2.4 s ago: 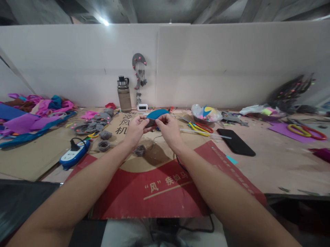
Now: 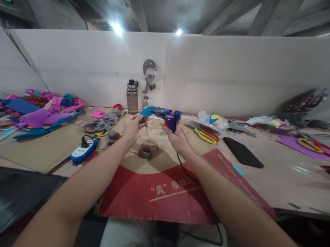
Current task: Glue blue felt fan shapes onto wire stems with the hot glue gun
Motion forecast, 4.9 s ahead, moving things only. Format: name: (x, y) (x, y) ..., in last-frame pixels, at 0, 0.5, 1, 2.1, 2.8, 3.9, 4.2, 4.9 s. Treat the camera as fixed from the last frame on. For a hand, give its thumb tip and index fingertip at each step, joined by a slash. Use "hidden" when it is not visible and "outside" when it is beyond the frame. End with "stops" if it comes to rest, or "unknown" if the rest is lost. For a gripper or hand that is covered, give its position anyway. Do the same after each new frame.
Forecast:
blue felt crescent partly wrapped in grey yarn: (147, 113) (151, 112) (151, 111) (148, 111) (159, 118) (162, 117) stops
blue hot glue gun: hidden (166, 120) (166, 120) hidden (168, 132) stops
left hand: (143, 115)/(141, 117) (146, 115)/(143, 118) (145, 115)/(144, 117) (143, 114)/(140, 115) (153, 120)/(151, 119) (155, 119)/(153, 120) stops

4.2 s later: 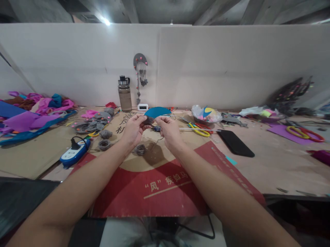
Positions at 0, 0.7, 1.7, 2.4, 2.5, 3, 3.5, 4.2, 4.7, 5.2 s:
blue felt crescent partly wrapped in grey yarn: (154, 113) (155, 114) (152, 114) (152, 114) (154, 112) (164, 108) (163, 107) (143, 125) (142, 128) (152, 114)
left hand: (147, 117)/(145, 118) (148, 116)/(146, 117) (152, 123)/(151, 123) (154, 121)/(153, 122) (149, 121)/(145, 128) (142, 118)/(140, 122) (143, 114)/(140, 125) (147, 119)/(150, 118) (147, 124)/(149, 124) (153, 123)/(151, 123)
right hand: (156, 118)/(156, 121) (156, 119)/(156, 122) (154, 122)/(150, 122) (157, 121)/(156, 123) (161, 119)/(159, 121) (169, 114)/(168, 117) (168, 114)/(167, 116) (157, 126)/(154, 123) (156, 126)/(153, 125) (158, 120)/(162, 125)

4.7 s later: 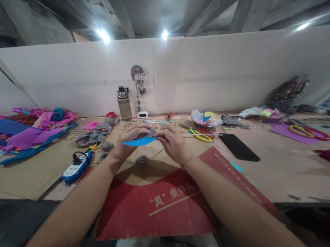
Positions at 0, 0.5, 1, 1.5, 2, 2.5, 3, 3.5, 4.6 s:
blue felt crescent partly wrapped in grey yarn: (144, 140) (153, 124) (151, 124) (138, 120) (131, 118) (136, 119) (130, 117) (130, 116) (133, 119)
blue hot glue gun: (167, 143) (167, 143) (167, 143) (167, 143) (167, 143) (167, 143) (167, 143) (168, 135) (157, 128)
left hand: (148, 135)/(150, 135) (154, 133)/(152, 132) (153, 130)/(150, 131) (140, 124)/(139, 125) (133, 123)/(134, 123) (137, 124)/(136, 125) (133, 122)/(130, 123) (133, 121)/(131, 122) (137, 123)/(135, 125)
right hand: (157, 137)/(154, 136) (159, 130)/(163, 134) (158, 129)/(157, 132) (156, 134)/(155, 134) (157, 134)/(156, 138) (168, 126)/(165, 129) (167, 135)/(173, 139) (169, 138)/(170, 138) (160, 133)/(160, 125)

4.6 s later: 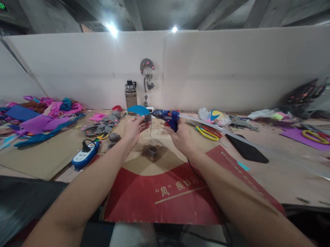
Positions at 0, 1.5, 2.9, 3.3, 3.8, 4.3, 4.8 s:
blue felt crescent partly wrapped in grey yarn: (141, 112) (141, 110) (140, 109) (146, 110) (151, 111) (154, 113) (155, 112)
blue hot glue gun: (170, 117) (169, 117) (175, 116) (175, 134) (168, 131) stops
left hand: (145, 116)/(142, 118) (145, 115)/(141, 117) (143, 113)/(140, 115) (150, 115)/(146, 117) (154, 116)/(150, 118) (156, 119)/(152, 119) (156, 119)/(154, 120)
right hand: (168, 126)/(168, 119) (167, 127)/(167, 121) (171, 124)/(171, 121) (174, 126)/(179, 129) (162, 120)/(164, 121) (166, 118)/(167, 120) (166, 119)/(166, 121)

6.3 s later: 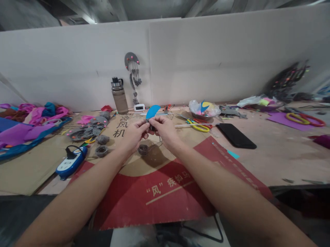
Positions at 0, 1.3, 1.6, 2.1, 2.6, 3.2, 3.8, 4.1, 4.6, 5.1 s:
blue felt crescent partly wrapped in grey yarn: (152, 114) (146, 111) (130, 104) (134, 110) (134, 115) (137, 116) (136, 116) (135, 115) (135, 112) (134, 110)
blue hot glue gun: (155, 129) (155, 129) (155, 129) (166, 117) (156, 112) (152, 117) (152, 117) (152, 117) (153, 116) (158, 117)
left hand: (152, 124)/(154, 124) (141, 117)/(138, 119) (126, 112)/(124, 113) (131, 116)/(129, 118) (132, 118)/(129, 121) (136, 119)/(134, 122) (135, 119)/(134, 122) (135, 118)/(133, 121) (132, 116)/(130, 118) (131, 115)/(128, 118)
right hand: (150, 119)/(151, 122) (147, 123)/(150, 127) (165, 118)/(167, 123) (168, 126)/(167, 125) (156, 122)/(155, 114) (154, 126)/(152, 117) (154, 127)/(153, 117) (154, 126)/(153, 117) (154, 126)/(154, 118) (157, 126)/(158, 123)

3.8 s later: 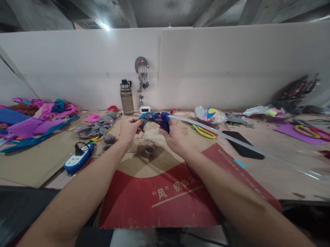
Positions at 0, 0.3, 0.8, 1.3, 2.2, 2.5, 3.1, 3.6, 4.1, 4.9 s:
blue felt crescent partly wrapped in grey yarn: (144, 117) (143, 116) (143, 113) (143, 111) (154, 114) (157, 114) (158, 114) (159, 115) (159, 115) (155, 116)
blue hot glue gun: (162, 119) (162, 119) (163, 119) (167, 120) (163, 131) (163, 131) (163, 131) (163, 131) (163, 131) hidden
left hand: (143, 120)/(142, 123) (143, 120)/(140, 122) (140, 117)/(137, 119) (140, 116)/(136, 118) (149, 118)/(147, 119) (151, 119)/(148, 121) (152, 120)/(149, 122) (153, 120)/(148, 123) (157, 123)/(153, 121) (159, 128)/(157, 126)
right hand: (161, 129)/(160, 119) (162, 128)/(161, 119) (162, 129)/(161, 120) (163, 129)/(165, 126) (157, 119)/(160, 123) (159, 118)/(161, 123) (160, 119)/(161, 122) (158, 120)/(160, 123) (159, 120)/(161, 124) (156, 122)/(156, 126)

